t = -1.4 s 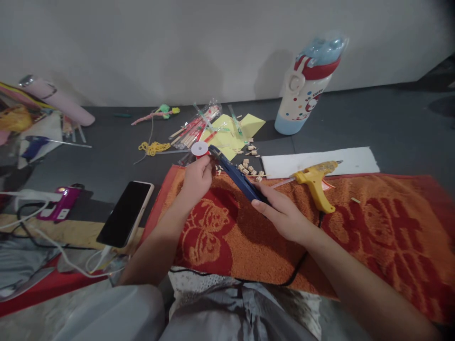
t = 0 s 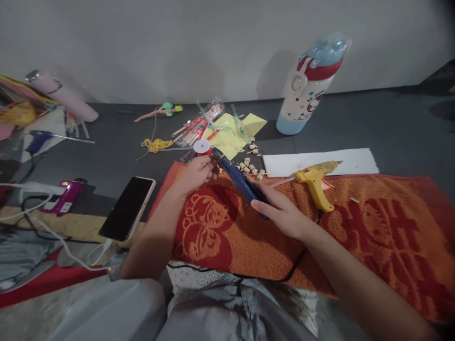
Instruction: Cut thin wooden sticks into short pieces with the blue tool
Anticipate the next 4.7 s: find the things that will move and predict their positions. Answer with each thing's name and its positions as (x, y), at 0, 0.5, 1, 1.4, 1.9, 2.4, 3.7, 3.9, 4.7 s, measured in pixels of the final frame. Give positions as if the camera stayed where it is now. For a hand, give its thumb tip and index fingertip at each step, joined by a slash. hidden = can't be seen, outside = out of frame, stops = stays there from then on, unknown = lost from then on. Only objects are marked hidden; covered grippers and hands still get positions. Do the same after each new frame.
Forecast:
blue cutting pliers: (239, 178) (238, 178) (245, 168) (241, 164) (240, 165) (240, 164) (239, 169) (240, 169) (243, 167)
thin wooden stick: (210, 161) (210, 160) (218, 153) (213, 151) (213, 152) (213, 152) (211, 160) (211, 160) (216, 154)
left hand: (222, 159)/(221, 169) (221, 158)/(218, 170) (230, 166)/(228, 169) (255, 188)/(253, 174) (255, 188)/(251, 177) (256, 187)/(251, 176) (257, 187)/(251, 182) (257, 187)/(251, 182) (248, 176)/(241, 175)
right hand: (250, 201)/(244, 179) (250, 201)/(243, 190) (254, 192)/(248, 179) (251, 198)/(247, 175) (250, 198)/(245, 177) (251, 196)/(245, 178) (248, 194)/(244, 187) (249, 194)/(245, 188) (252, 190)/(246, 181)

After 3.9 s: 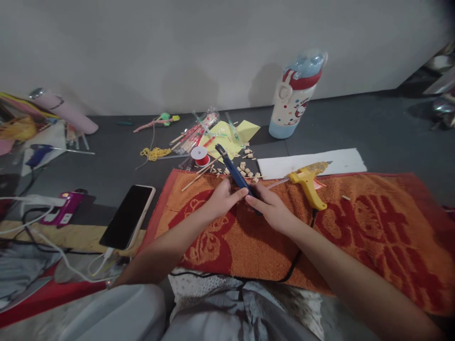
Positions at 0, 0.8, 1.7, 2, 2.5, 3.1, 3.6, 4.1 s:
left hand: (252, 189)/(247, 185) (244, 180)/(238, 179) (211, 171)/(214, 174) stops
right hand: (245, 196)/(242, 191) (248, 193)/(243, 184) (240, 203)/(238, 191) (241, 202)/(238, 188) (243, 201)/(240, 182) (243, 201)/(240, 188) (244, 198)/(242, 199) (245, 196)/(249, 201)

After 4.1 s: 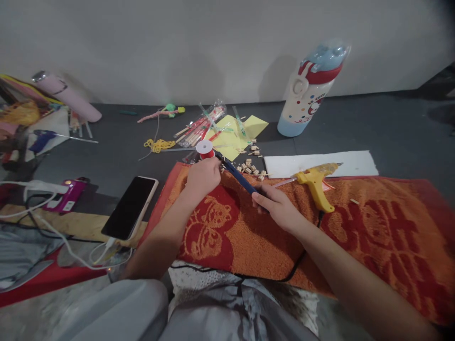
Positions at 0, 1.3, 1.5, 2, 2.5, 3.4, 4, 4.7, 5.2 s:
blue cutting pliers: (239, 177) (255, 171) (251, 170) (241, 175) stops
left hand: (217, 165)/(218, 171) (217, 159)/(221, 159) (217, 159)/(220, 156) (215, 164)/(220, 162) (212, 165)/(219, 164) (214, 165)/(218, 170) stops
right hand: (250, 194)/(254, 199) (274, 172)/(254, 190) (267, 182)/(251, 195) (248, 203)/(248, 178) (250, 201)/(247, 177) stops

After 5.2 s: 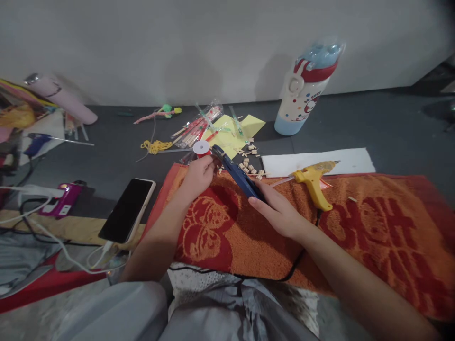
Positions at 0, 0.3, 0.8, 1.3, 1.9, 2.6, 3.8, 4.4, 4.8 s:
blue cutting pliers: (237, 175) (238, 175) (237, 175) (237, 175) (237, 175) (238, 175) (237, 168) (243, 166) (238, 174)
thin wooden stick: (213, 161) (212, 161) (213, 161) (213, 162) (213, 162) (213, 161) (209, 159) (218, 153) (213, 157)
left hand: (214, 163)/(214, 172) (214, 165)/(215, 173) (214, 166)/(215, 171) (213, 165)/(215, 172) (213, 166)/(214, 173) (213, 166)/(214, 173) (256, 184)/(249, 177) (220, 162)/(220, 159) (214, 164)/(216, 169)
right hand: (248, 198)/(245, 178) (250, 197)/(245, 180) (249, 198)/(245, 179) (249, 199)/(245, 178) (248, 199)/(244, 177) (250, 195)/(244, 181) (248, 193)/(242, 177) (252, 190)/(249, 176) (247, 198)/(245, 180)

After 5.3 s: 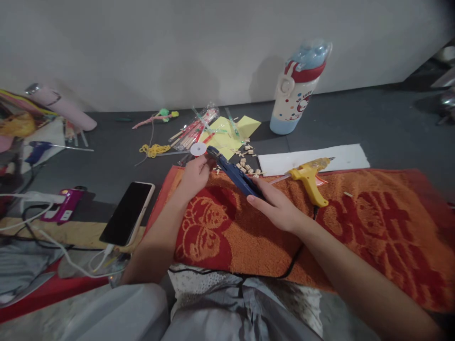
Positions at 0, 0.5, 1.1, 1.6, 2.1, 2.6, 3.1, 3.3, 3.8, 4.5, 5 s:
blue cutting pliers: (233, 173) (233, 173) (233, 175) (235, 173) (239, 165) (234, 166) (240, 166) (237, 170) (232, 176) stops
left hand: (212, 163)/(214, 168) (214, 164)/(214, 171) (213, 162)/(213, 173) (215, 163)/(213, 174) (241, 177)/(236, 179) (250, 183)/(250, 173) (235, 169)/(236, 171) (216, 159)/(216, 159) (218, 162)/(217, 163) (212, 162)/(212, 169) (213, 162)/(213, 172)
right hand: (247, 197)/(243, 178) (248, 196)/(243, 177) (248, 196)/(242, 178) (249, 192)/(244, 179) (251, 187)/(245, 177) (248, 192)/(241, 176) (250, 189)/(247, 175) (247, 192)/(246, 176) (245, 201)/(242, 178) stops

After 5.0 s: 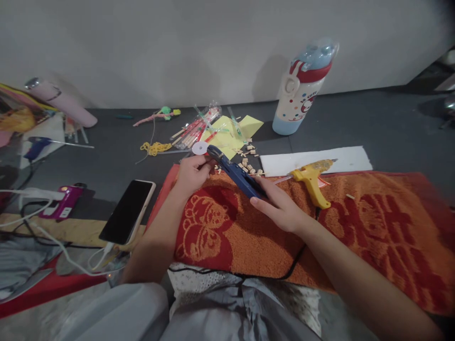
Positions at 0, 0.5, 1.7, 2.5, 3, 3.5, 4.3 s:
blue cutting pliers: (235, 173) (234, 173) (235, 168) (244, 166) (235, 175) stops
thin wooden stick: (206, 162) (205, 162) (207, 161) (215, 155) (205, 161) (203, 163) (207, 161)
left hand: (215, 161)/(215, 171) (213, 160)/(213, 172) (252, 183)/(246, 174) (227, 167)/(227, 166) (219, 162)/(219, 159) (219, 164)/(216, 163) (215, 162)/(218, 166)
right hand: (249, 200)/(245, 177) (251, 198)/(245, 177) (248, 195)/(243, 175) (253, 191)/(251, 172) (250, 199)/(245, 177) stops

